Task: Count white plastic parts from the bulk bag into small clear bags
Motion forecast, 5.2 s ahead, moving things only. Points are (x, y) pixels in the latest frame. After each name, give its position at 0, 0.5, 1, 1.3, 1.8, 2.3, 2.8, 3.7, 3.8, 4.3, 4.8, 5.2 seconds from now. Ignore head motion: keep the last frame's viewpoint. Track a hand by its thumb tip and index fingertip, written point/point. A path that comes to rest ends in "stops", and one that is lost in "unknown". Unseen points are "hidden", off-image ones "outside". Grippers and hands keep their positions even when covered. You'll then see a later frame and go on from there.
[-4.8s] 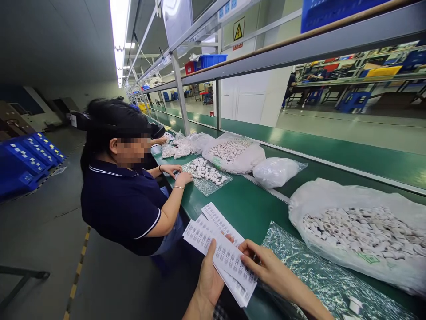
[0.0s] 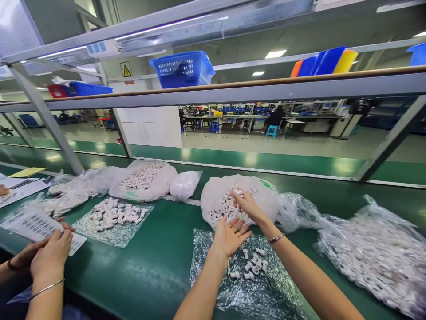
handful of white plastic parts: (238, 193) (231, 235) (219, 245) (208, 255) (206, 275) (206, 276) (207, 277) (200, 288) (199, 288) (194, 289) (200, 294) (203, 269)
small cluster of white plastic parts: (254, 264) (254, 264) (254, 264) (254, 264) (240, 269) (244, 267) (270, 264) (272, 276) (273, 276) (261, 265) (270, 259) (257, 255)
right hand: (232, 194)/(230, 198) (226, 233)/(227, 231) (222, 230)/(219, 228) (250, 246)/(250, 235) (232, 265)/(234, 246) (235, 259)/(235, 260) (265, 248)/(263, 251) (265, 272)/(265, 276) (267, 269)/(268, 274) (256, 262)/(251, 257) (260, 254)/(258, 259) (249, 253)/(246, 254)

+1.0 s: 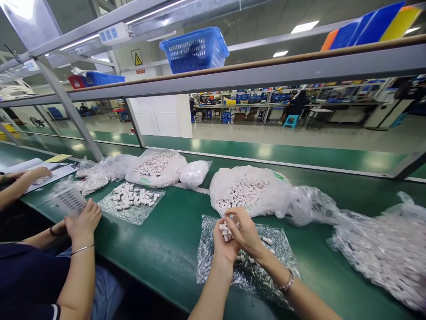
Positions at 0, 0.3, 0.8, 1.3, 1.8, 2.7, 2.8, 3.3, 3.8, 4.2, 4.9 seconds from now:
handful of white plastic parts: (227, 230) (215, 239) (214, 256) (213, 257) (214, 259) (207, 267) (206, 267) (201, 267) (207, 271) (210, 251) (210, 263)
small cluster of white plastic parts: (256, 250) (256, 250) (247, 254) (250, 253) (278, 252) (279, 264) (281, 264) (268, 253) (278, 247) (265, 243) (277, 248)
right hand: (230, 217)/(228, 215) (258, 235)/(259, 225) (239, 250)/(241, 234) (242, 245)/(242, 247) (274, 238)/(272, 241) (272, 260)/(272, 264) (274, 258)/(275, 262) (264, 250)/(258, 246) (268, 242)/(265, 247) (257, 241)/(253, 242) (269, 230)/(266, 238)

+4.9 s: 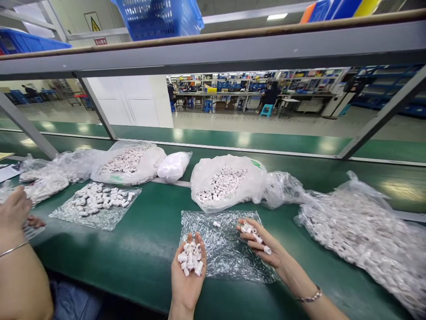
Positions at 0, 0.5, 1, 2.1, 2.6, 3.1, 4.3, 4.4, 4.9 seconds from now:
handful of white plastic parts: (191, 258) (190, 262) (191, 264) (202, 245) (225, 267) (214, 253) (190, 236) stops
small cluster of white plastic parts: (254, 236) (246, 233) (234, 222) hidden hidden hidden hidden hidden hidden
left hand: (184, 247)/(188, 234) (184, 249)/(188, 237) (184, 250)/(189, 238) (196, 232)/(199, 225) (216, 246)/(222, 240) (206, 235)/(210, 224) (186, 224)/(190, 216) stops
right hand: (247, 217)/(244, 225) (235, 217)/(234, 226) (230, 218)/(232, 226) (219, 223)/(217, 224) (222, 238)/(228, 252) (235, 209)/(236, 220) (226, 226)/(219, 226) (226, 226)/(221, 224) (225, 226)/(224, 220)

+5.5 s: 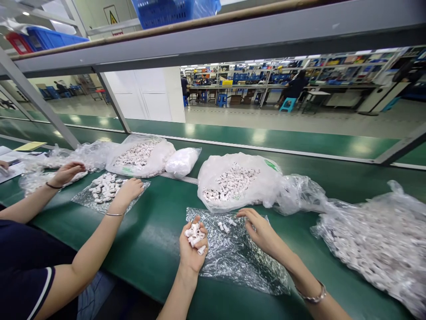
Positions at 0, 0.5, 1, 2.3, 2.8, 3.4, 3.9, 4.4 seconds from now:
handful of white plastic parts: (195, 236) (225, 268) (233, 279) (228, 272) (229, 273) (229, 274) (220, 265) (215, 252)
left hand: (193, 223)/(197, 218) (222, 247)/(225, 243) (229, 252)/(236, 257) (225, 246)/(234, 250) (224, 246)/(238, 247) (228, 248)/(231, 258) (216, 242)/(223, 242) (211, 233)/(216, 232)
right hand: (247, 221)/(237, 218) (240, 242)/(239, 244) (231, 252)/(235, 257) (232, 244)/(235, 249) (236, 233)/(236, 233) (235, 288)/(237, 282) (238, 228)/(242, 232) (224, 271)/(225, 268)

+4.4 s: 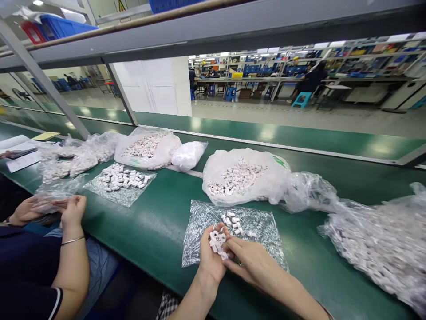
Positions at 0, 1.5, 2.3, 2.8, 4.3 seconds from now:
right hand: (227, 261)/(228, 259) (225, 243)/(224, 243) (228, 237)/(229, 236) (226, 244)/(221, 239) (226, 247)/(226, 249)

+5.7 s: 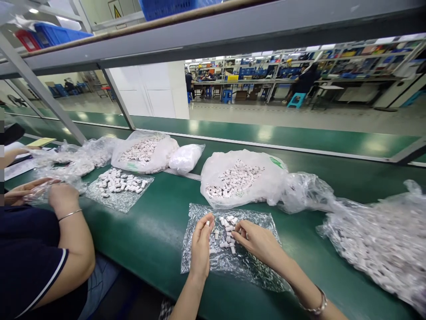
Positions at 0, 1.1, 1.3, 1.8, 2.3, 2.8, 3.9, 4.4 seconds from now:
handful of white plastic parts: hidden (236, 172) (237, 168) (233, 246) (234, 245) (236, 243) (229, 247) (221, 240)
left hand: (208, 223)/(211, 214) (220, 211)/(229, 216) (218, 210)/(230, 214) (232, 224)/(241, 227) unknown
right hand: (234, 231)/(239, 236) (230, 170)/(233, 168) (233, 168)/(235, 169) (226, 241)/(228, 240) (234, 247)/(228, 237) (253, 231)/(247, 232) (241, 259)/(239, 249) (249, 251)/(248, 250)

